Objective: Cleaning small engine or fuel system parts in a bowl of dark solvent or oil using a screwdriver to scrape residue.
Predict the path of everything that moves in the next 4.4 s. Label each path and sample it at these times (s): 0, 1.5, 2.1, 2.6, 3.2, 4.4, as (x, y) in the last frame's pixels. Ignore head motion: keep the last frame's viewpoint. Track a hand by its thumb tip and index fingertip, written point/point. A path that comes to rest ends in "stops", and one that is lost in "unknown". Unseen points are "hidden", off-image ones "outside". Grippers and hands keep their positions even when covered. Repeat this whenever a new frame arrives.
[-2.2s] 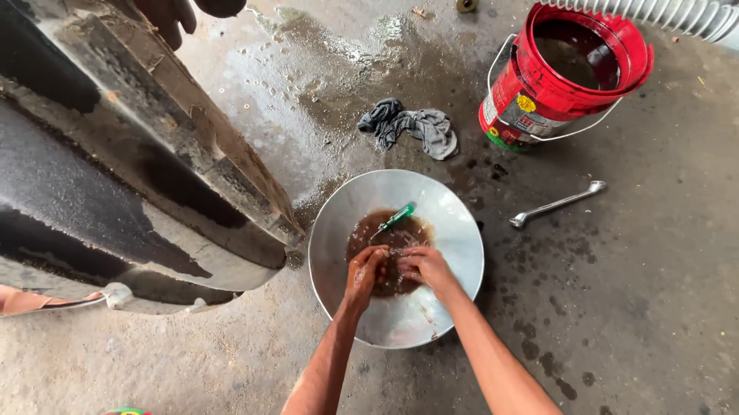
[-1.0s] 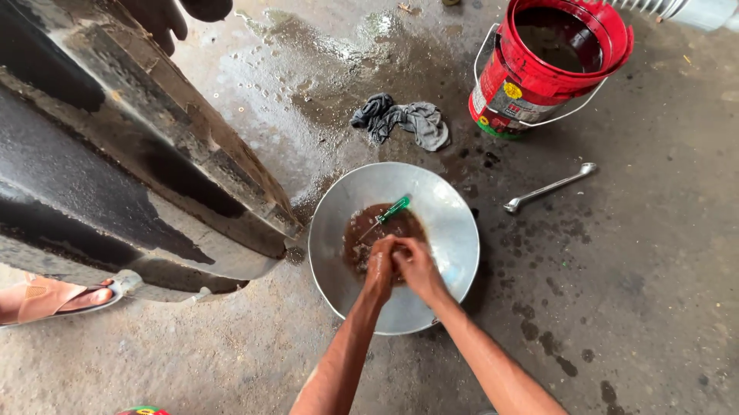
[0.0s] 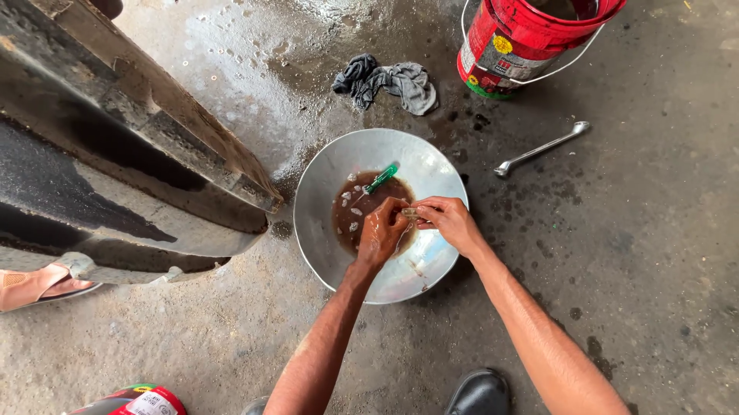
small cylindrical filter part: (410, 213) (409, 215) (415, 205) (409, 211) (427, 202) hidden
left hand: (402, 213)/(404, 206) (394, 210)/(406, 207) (408, 208)/(411, 199) (401, 211)/(403, 203) (389, 208)/(402, 203) (370, 228)/(377, 232)
right hand: (419, 208)/(412, 206) (418, 214)/(411, 203) (427, 202)/(423, 198) (422, 209)/(417, 205) (435, 204)/(430, 197) (415, 216)/(411, 218)

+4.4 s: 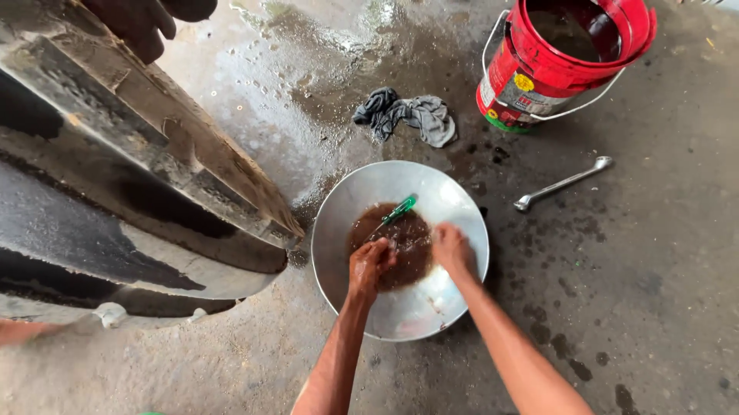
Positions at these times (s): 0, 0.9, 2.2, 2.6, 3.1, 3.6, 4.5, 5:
left hand: (381, 241)/(387, 245) (369, 234)/(372, 240) (369, 237)/(374, 239) (376, 234)/(386, 234) (398, 221)/(407, 232) (377, 232)/(383, 237) (370, 240)/(376, 248) (370, 237)/(378, 244)
right hand: (425, 231)/(421, 233) (415, 230)/(412, 231) (420, 229)/(417, 225) (394, 239)/(390, 228) (414, 229)/(413, 223) (430, 222)/(437, 224) (414, 229)/(409, 229) (421, 228)/(415, 229)

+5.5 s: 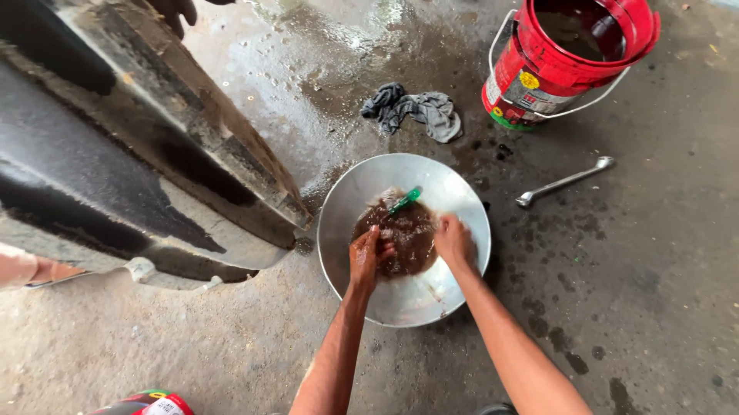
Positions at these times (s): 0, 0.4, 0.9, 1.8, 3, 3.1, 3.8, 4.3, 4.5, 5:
green-handled screwdriver: (402, 203) (402, 203) (402, 203) (402, 203) (402, 203) (402, 203) (402, 203) (402, 203) (408, 195) (439, 182)
small cylindrical filter part: hidden hidden hidden hidden (458, 232) (458, 225) (459, 216) (407, 229) (387, 232) (392, 217)
left hand: (376, 228)/(384, 234) (379, 232)/(385, 232) (389, 222)/(395, 222) (389, 238)/(393, 234) (410, 240)/(418, 240) (413, 237)/(423, 233) (450, 219)/(457, 215) (402, 219)/(414, 218) (378, 222)/(386, 218) (381, 211)/(388, 210)
right hand: (428, 222)/(426, 218) (416, 227)/(410, 225) (404, 229)/(405, 217) (429, 232)/(433, 232) (457, 226)/(460, 224) (468, 214)/(460, 218) (465, 205)/(459, 214) (421, 214)/(422, 212) (413, 206)/(411, 193) (432, 193)/(440, 184)

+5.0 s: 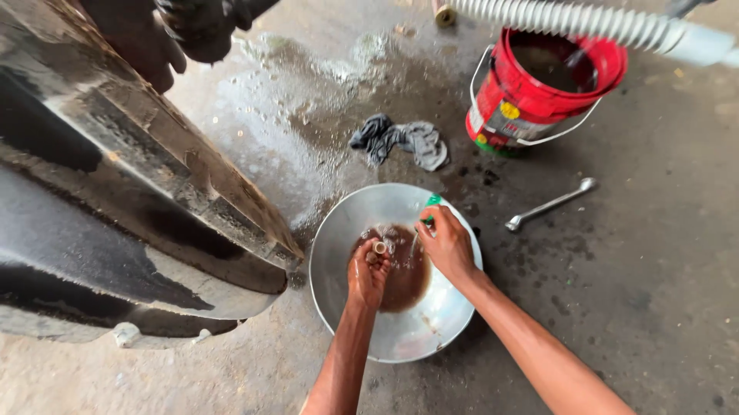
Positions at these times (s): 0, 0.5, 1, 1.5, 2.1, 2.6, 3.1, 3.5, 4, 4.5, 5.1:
green-handled screwdriver: (426, 218) (431, 262) (413, 286) (418, 274) (407, 299) (415, 280) (422, 272) (421, 267) (428, 266) (439, 263) (429, 277)
small cylindrical filter part: (380, 247) (394, 249) (398, 240) (396, 248) (394, 242) (387, 240) (395, 241) (392, 240) (386, 236) (390, 240) (396, 236)
left hand: (369, 241)/(376, 239) (384, 241)/(395, 246) (387, 238)/(397, 245) (385, 241)/(394, 241) (382, 233)/(388, 231) (376, 230)/(388, 229) (382, 232)/(391, 229) (378, 230)/(388, 226) (374, 230)/(382, 228) (378, 232)/(387, 233) (380, 232)/(385, 232)
right hand: (419, 224)/(427, 216) (428, 248)/(454, 221) (414, 265)/(423, 245) (412, 262)/(408, 251) (401, 275)/(401, 261) (402, 265)/(405, 251) (407, 257)/(411, 254) (404, 256)/(402, 243) (410, 251)/(407, 240) (416, 246)/(412, 235) (413, 258)/(413, 246)

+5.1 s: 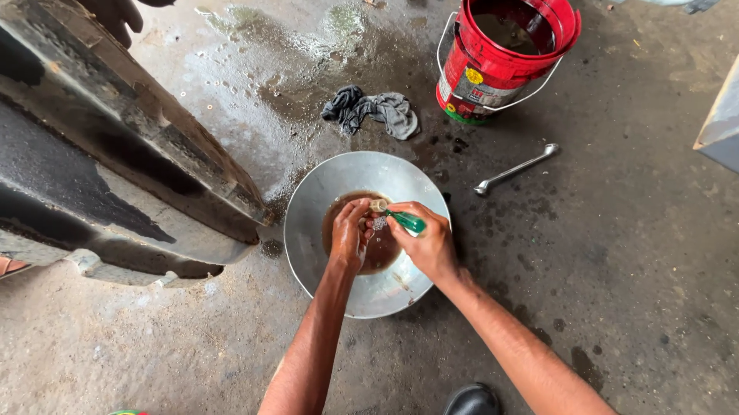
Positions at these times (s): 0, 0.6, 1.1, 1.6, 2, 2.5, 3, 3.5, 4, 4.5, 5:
green-handled screwdriver: (404, 219) (333, 248) (274, 273) (283, 263) (288, 262) (308, 258) (358, 226) (388, 227) (346, 220) stops
small cylindrical filter part: (379, 206) (375, 207) (371, 214) (369, 214) (372, 214) (374, 208) (372, 206) (354, 211) (352, 220) (350, 225) (347, 230)
left hand: (364, 203)/(368, 203) (360, 199)/(369, 202) (361, 197)/(371, 207) (361, 195)/(372, 207) (363, 194)/(372, 207) (359, 193)/(373, 200) (358, 194)/(371, 201) (344, 206)/(355, 206) (341, 212)/(356, 209) (344, 229)/(353, 236) (334, 222)/(340, 232)
right hand: (394, 219)/(393, 209) (416, 217)/(415, 206) (387, 233)/(387, 219) (381, 230)/(383, 215) (384, 233)/(382, 216) (383, 230)/(380, 215) (407, 203)/(404, 193) (406, 224)/(406, 233) (378, 240)/(379, 245) (367, 223)/(359, 226) (373, 222)/(366, 225)

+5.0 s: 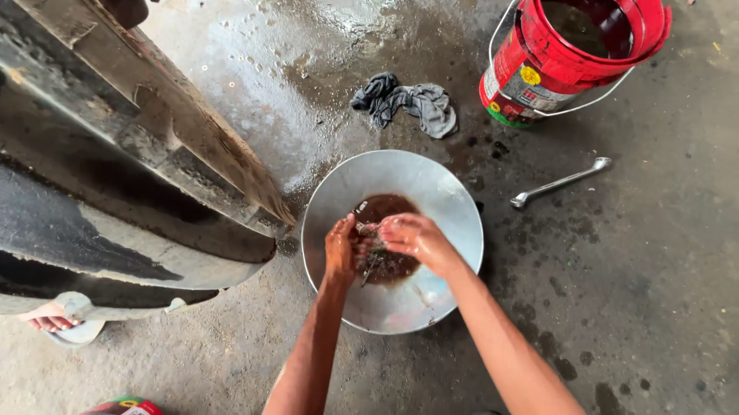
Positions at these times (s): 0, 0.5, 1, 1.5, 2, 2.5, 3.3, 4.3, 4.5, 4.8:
green-handled screwdriver: (374, 256) (374, 256) (374, 256) (374, 256) (374, 256) (382, 249) (446, 256) (437, 355) (449, 323) (450, 354)
small cylindrical filter part: (365, 228) hidden hidden hidden hidden (372, 225) (391, 228) (401, 221) stops
left hand: (352, 218)/(357, 229) (365, 226)/(371, 230) (371, 231)/(374, 230) (365, 224)/(370, 226) (378, 234)/(386, 227) (359, 221)/(368, 226) (384, 217)/(396, 224) (390, 191)/(407, 214) (394, 191)/(407, 216) (399, 192)/(411, 220)
right hand: (394, 225)/(386, 226) (389, 226)/(378, 225) (401, 223)/(387, 222) (399, 220)/(390, 216) (394, 227)/(384, 221) (380, 257)/(380, 245) (431, 227)/(435, 215) (420, 235)/(419, 223) stops

